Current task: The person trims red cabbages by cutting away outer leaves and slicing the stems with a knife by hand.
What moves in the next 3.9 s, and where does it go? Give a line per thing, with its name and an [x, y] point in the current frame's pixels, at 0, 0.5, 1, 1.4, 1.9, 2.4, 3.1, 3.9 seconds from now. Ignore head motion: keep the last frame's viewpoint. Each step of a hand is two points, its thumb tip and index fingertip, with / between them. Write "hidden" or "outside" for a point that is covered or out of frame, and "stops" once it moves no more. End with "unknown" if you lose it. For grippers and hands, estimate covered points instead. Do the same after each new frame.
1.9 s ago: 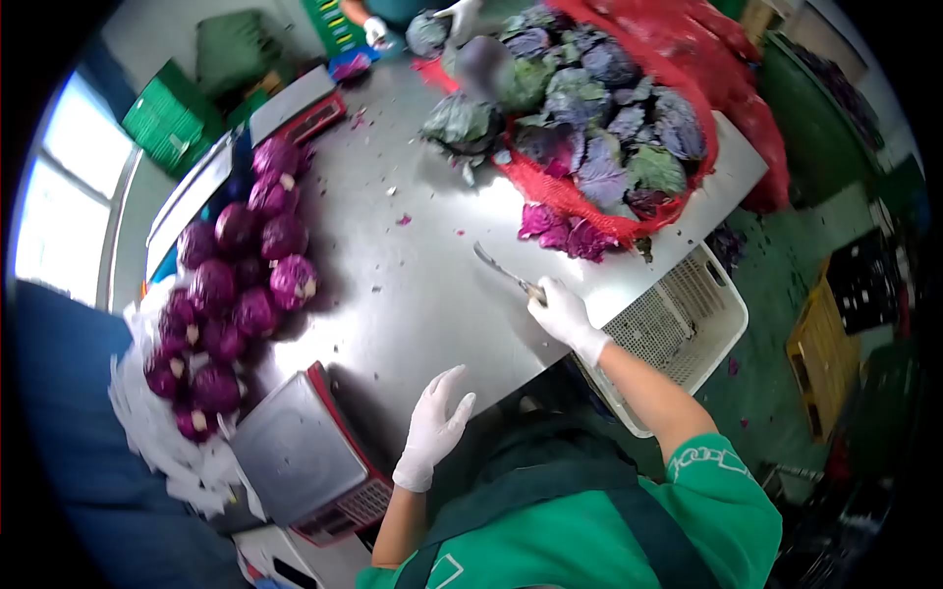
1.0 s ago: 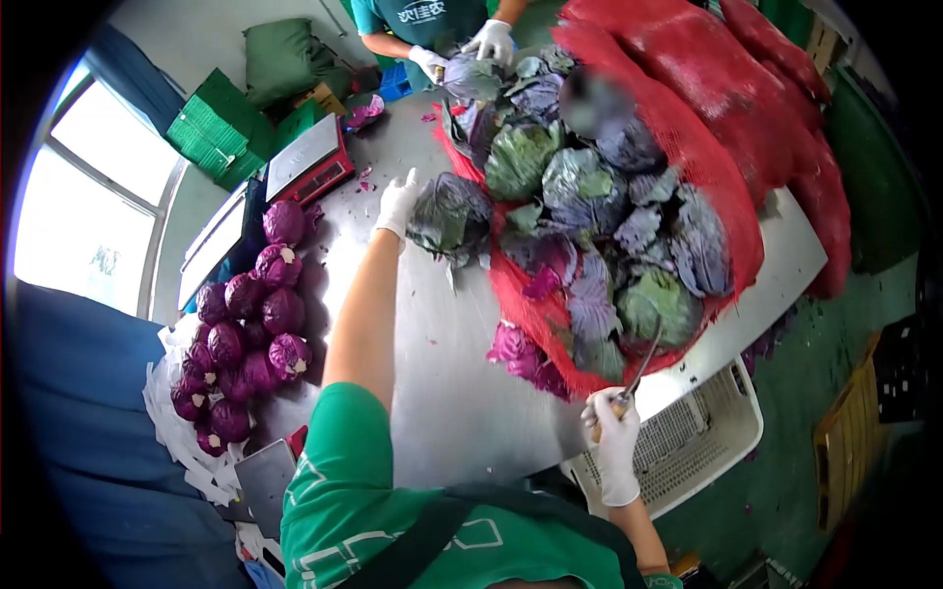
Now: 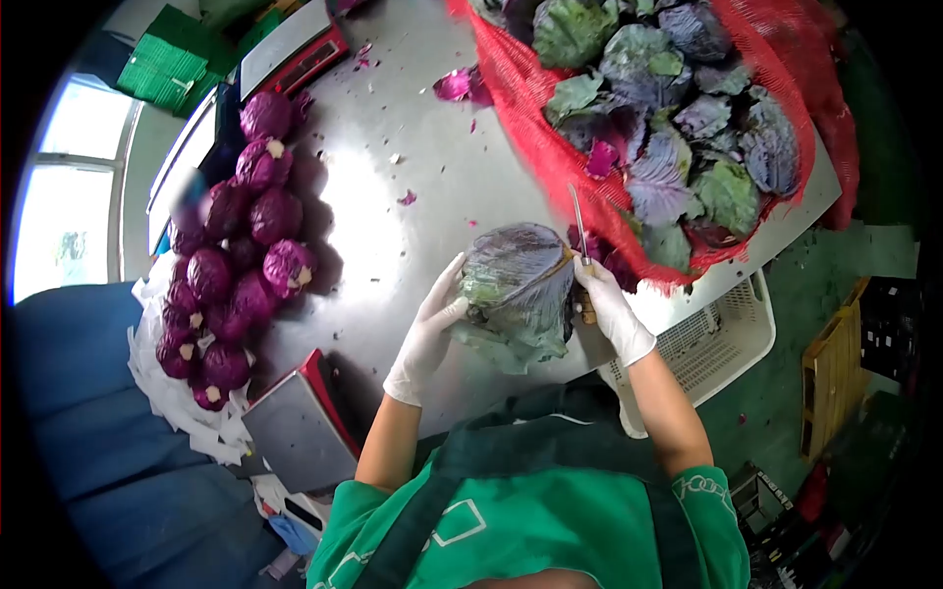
knife with wooden handle: [582, 247] [530, 281] [652, 213] [611, 286] [622, 222] [649, 302] [589, 284] [584, 277]
red cabbage head: [517, 284] [504, 310] [536, 295] [550, 288] [562, 276] [563, 290] [553, 268] [528, 237]
loose green outer cabbage leaf: [511, 336] [507, 311] [632, 202] [618, 208] stops
cabbage stem end with dark outer leaves: hidden hidden hidden hidden [606, 269] [631, 289] [621, 265] [597, 241]
left hand: [466, 299]/[466, 256] [484, 323]/[471, 272] [539, 313]/[530, 246] [552, 301]/[517, 234] [553, 265]/[529, 222] [556, 282]/[535, 213] [550, 279]/[534, 199] [555, 266]/[529, 190]
right hand: [575, 252]/[566, 244] [525, 317]/[549, 273] [630, 226]/[645, 232] [577, 300]/[613, 258] [622, 242]/[633, 242] [644, 307]/[652, 287] [580, 317]/[592, 312] [585, 292]/[596, 285]

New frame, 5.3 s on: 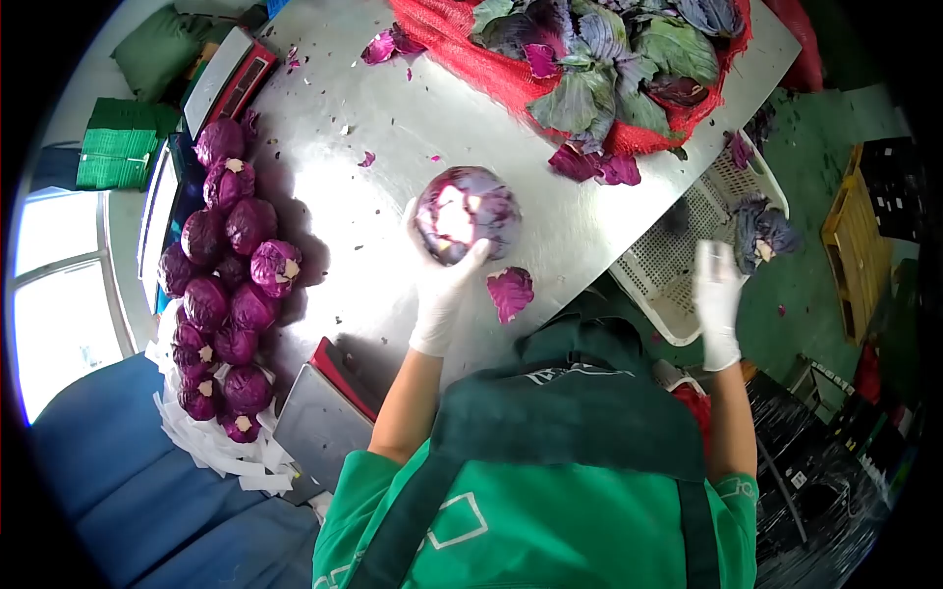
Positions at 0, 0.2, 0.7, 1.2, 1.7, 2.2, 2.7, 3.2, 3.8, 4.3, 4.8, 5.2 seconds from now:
knife with wooden handle: hidden [576, 205] [502, 208] [558, 138] [588, 162] [554, 164] [511, 169] [497, 193] [520, 197] [502, 194] [485, 192] [470, 190]
red cabbage head: [467, 216] [496, 232] [492, 229] [488, 230] [485, 229] [493, 230] [498, 216] [501, 214] [496, 217] [497, 221] [483, 221] [478, 222]
cabbage stem end with dark outer leaves: [763, 236] [708, 205] [708, 205] [708, 205] [708, 205] [708, 205] [708, 205] [708, 205] [708, 205] [708, 205] hidden hidden
left hand: [488, 243]/[422, 204] [516, 267]/[450, 210] [527, 256]/[455, 205] [527, 258]/[445, 223] [521, 257]/[436, 220] [526, 260]/[433, 214] [531, 248]/[446, 191] [536, 247]/[463, 186] [529, 253]/[450, 198] [523, 258]/[464, 186] [516, 246]/[442, 198] [512, 255]/[440, 192]
right hand: [703, 243]/[704, 245] [573, 234]/[574, 215] [531, 232]/[521, 195] [549, 158]/[561, 129] [592, 177]/[600, 178] [538, 193]/[541, 182] [532, 192]/[524, 181] [528, 206]/[511, 168] [519, 219]/[518, 182] [524, 183]/[529, 156] [548, 196]/[549, 185] [492, 205]/[493, 181]

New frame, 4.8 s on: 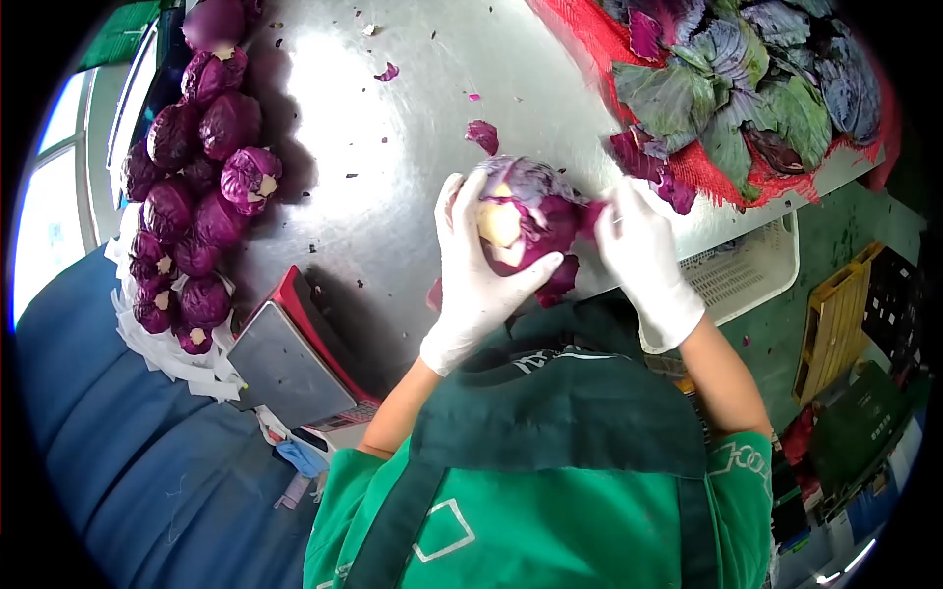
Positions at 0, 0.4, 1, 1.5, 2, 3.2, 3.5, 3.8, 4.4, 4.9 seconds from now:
knife with wooden handle: [537, 185] [521, 177] [563, 190] hidden hidden hidden hidden hidden [533, 198] [632, 170]
left hand: [549, 257]/[480, 173] [541, 266]/[481, 166] [559, 259]/[499, 164] [551, 269]/[491, 182] [553, 270]/[490, 176] [563, 250]/[501, 138] [557, 250]/[504, 140] [553, 275]/[513, 180] [543, 270]/[491, 179] [556, 258]/[499, 171]
right hand: [602, 207]/[609, 196] [542, 207]/[553, 176] [572, 213]/[574, 162] [641, 132]/[638, 125] [632, 182]/[630, 171] [562, 223]/[565, 158] [557, 215]/[556, 159] [598, 140]/[597, 126] [544, 246]/[552, 193] [612, 194]/[623, 174]

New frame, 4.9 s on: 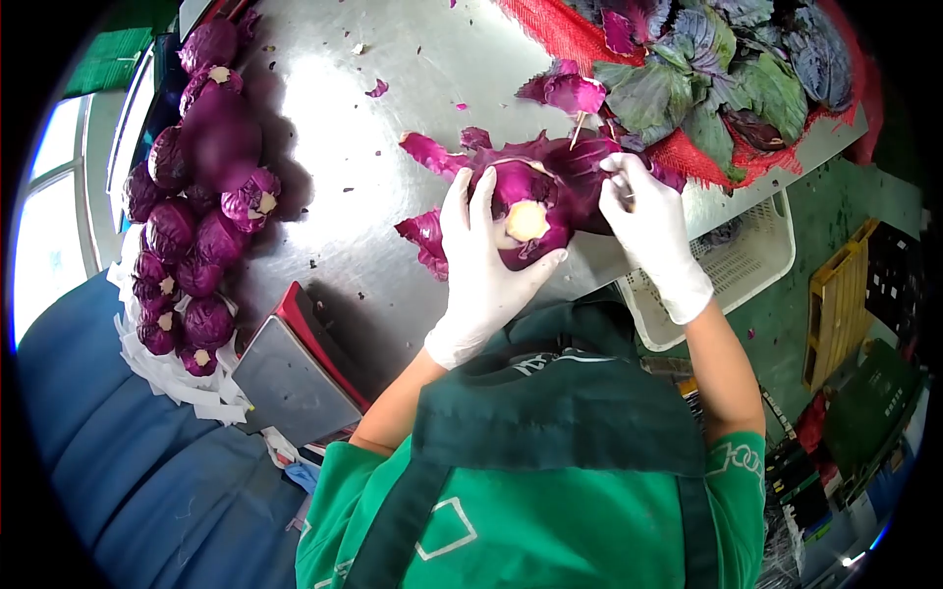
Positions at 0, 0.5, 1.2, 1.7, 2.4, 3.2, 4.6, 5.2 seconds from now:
knife with wooden handle: [616, 159] [655, 155] [514, 203] [533, 193] [582, 148] [512, 238] [504, 132] [545, 195]
red cabbage head: [523, 215] [514, 221] [503, 232] [488, 241] [485, 240] [486, 239] [454, 246] [471, 254]
bunch of purple cabbage leaves: [589, 169] [609, 173] [563, 153] stops
left hand: [550, 251]/[488, 169] [535, 265]/[475, 179] [536, 270]/[491, 195] [512, 281]/[452, 215] [511, 283]/[454, 216] [513, 289]/[439, 204] [479, 285]/[413, 210] [493, 289]/[412, 230]
right hand: [599, 184]/[607, 164] [635, 164]/[648, 154] [555, 223]/[561, 210] [508, 235]/[526, 192] [567, 162]/[572, 150] [536, 248]/[541, 218] [492, 182]/[511, 130] [560, 201]/[565, 190]

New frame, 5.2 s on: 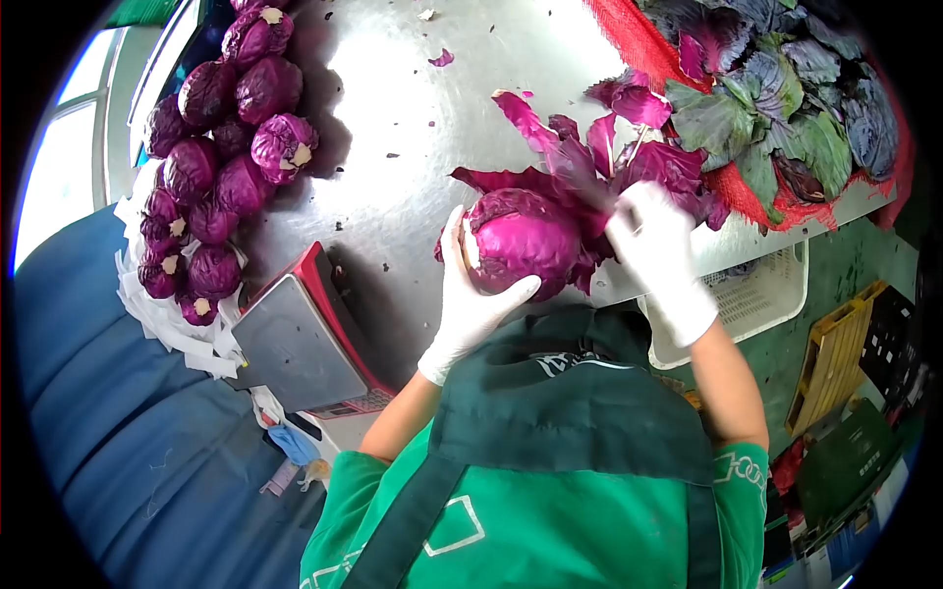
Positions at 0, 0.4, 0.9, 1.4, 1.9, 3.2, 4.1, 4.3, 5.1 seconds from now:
knife with wooden handle: [601, 200] [582, 190] [629, 236] [607, 239] hidden hidden [601, 200] [669, 150] [576, 143]
red cabbage head: [520, 244] [555, 243] [581, 248] [585, 254] [592, 270] [556, 255] [534, 284] [512, 284] [492, 266]
left hand: [538, 284]/[461, 209] [551, 295]/[543, 186] [594, 298]/[545, 191] [595, 299]/[556, 195] [586, 318]/[572, 217] [576, 299]/[512, 216] [546, 323]/[493, 245] [523, 321]/[469, 241] [476, 293]/[450, 226]
right hand: [615, 209]/[621, 200] [582, 226]/[586, 189] [640, 273]/[649, 230] [622, 265]/[640, 213] [662, 159]/[655, 148] [638, 224]/[651, 207] [622, 219]/[634, 219] [661, 164]/[672, 164] [651, 176]/[649, 162]

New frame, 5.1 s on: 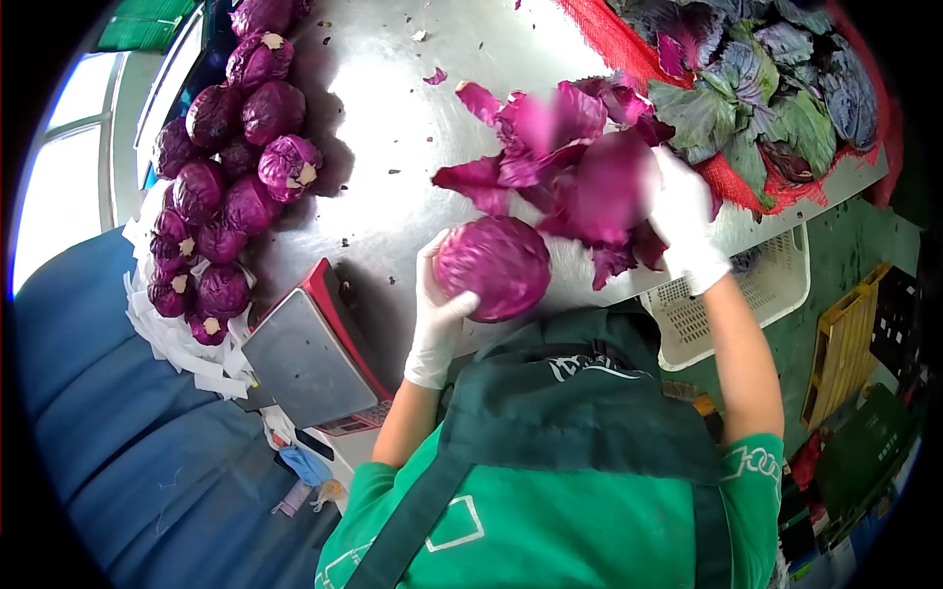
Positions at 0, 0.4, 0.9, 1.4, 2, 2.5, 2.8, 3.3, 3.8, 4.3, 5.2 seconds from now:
knife with wooden handle: [565, 146] [518, 150] [718, 266] hidden hidden [601, 216] [596, 203] [583, 184] [600, 196] [617, 207] [633, 225]
red cabbage head: [492, 268] [420, 259] [476, 239] [557, 255] [592, 221] [588, 221] [585, 217] [577, 209] [558, 231] [557, 227] [573, 244]
bunch of purple cabbage leaves: [582, 162] [613, 159] [739, 241] [732, 250] stops
left hand: [478, 292]/[451, 233] [354, 284]/[386, 244] [429, 239]/[455, 222] [532, 249]/[498, 218] [601, 263]/[569, 167] [596, 261]/[560, 172] [591, 260]/[562, 164] [593, 252]/[546, 159] [567, 275]/[520, 193] [572, 271]/[521, 181] [572, 292]/[576, 213]
right hand: [641, 173]/[638, 159] [510, 174]/[507, 115] [705, 292]/[725, 245] [591, 280]/[609, 234] [634, 209]/[641, 173] [615, 240]/[629, 188] [613, 229]/[623, 185] [606, 203]/[607, 172] [603, 198]/[623, 152] [615, 238]/[616, 207] [604, 253]/[611, 206]

